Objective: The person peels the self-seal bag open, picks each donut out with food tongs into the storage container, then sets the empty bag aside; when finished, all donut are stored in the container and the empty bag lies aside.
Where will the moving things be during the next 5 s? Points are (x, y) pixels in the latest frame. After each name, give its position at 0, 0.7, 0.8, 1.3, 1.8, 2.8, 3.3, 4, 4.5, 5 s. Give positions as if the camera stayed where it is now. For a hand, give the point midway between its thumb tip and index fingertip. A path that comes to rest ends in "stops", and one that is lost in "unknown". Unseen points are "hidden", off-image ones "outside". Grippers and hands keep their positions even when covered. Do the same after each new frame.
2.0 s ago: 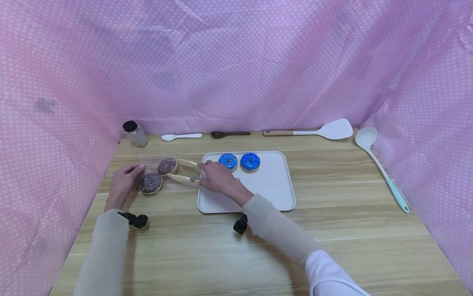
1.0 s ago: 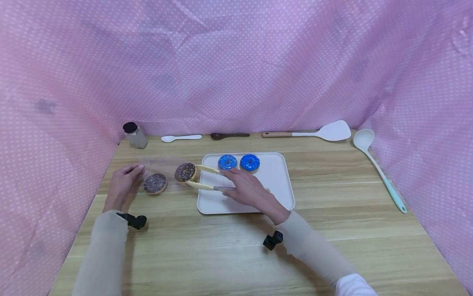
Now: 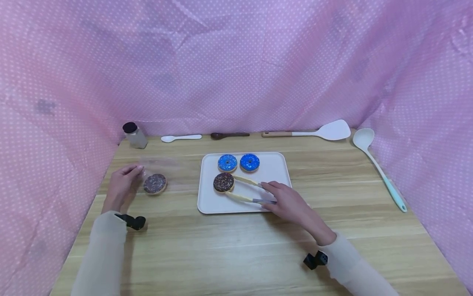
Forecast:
cream-tipped food tongs: (253, 192) (252, 189) (247, 185) (222, 171) (209, 173) (193, 171) (194, 171) (191, 171) (188, 174) (186, 174)
right hand: (259, 197) (257, 193) (252, 189) (226, 172) (214, 174) (196, 171) (198, 171) (195, 172) stops

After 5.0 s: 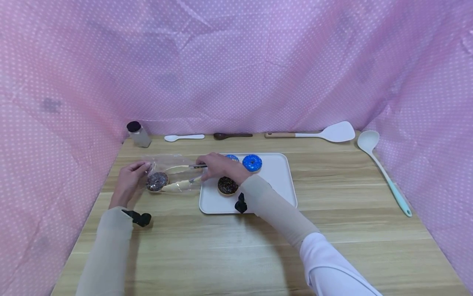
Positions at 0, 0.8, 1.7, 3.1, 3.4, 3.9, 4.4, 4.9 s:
chocolate sprinkle donut: (157, 182) (167, 178) (196, 170) (247, 172) (252, 177) (252, 182) stops
cream-tipped food tongs: (188, 173) (199, 170) (230, 168) (282, 178) (286, 184) (287, 188) stops
left hand: (145, 165) (144, 164) (142, 164) (136, 166) (135, 167) (137, 168) (142, 171) (144, 174)
right hand: (195, 174) (206, 172) (237, 169) (292, 183) (296, 188) (296, 192) (296, 194) (300, 193)

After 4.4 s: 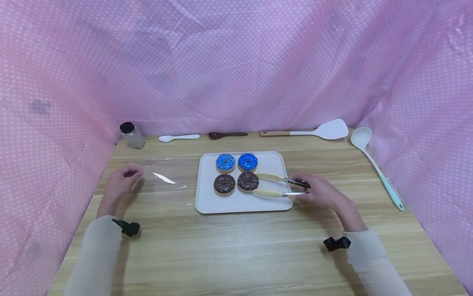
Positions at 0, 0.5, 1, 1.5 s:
cream-tipped food tongs: (282, 187) (285, 186) (308, 172) (324, 167)
left hand: (137, 173) (139, 175) (137, 173) (129, 163)
right hand: (291, 191) (295, 191) (313, 178) (326, 175)

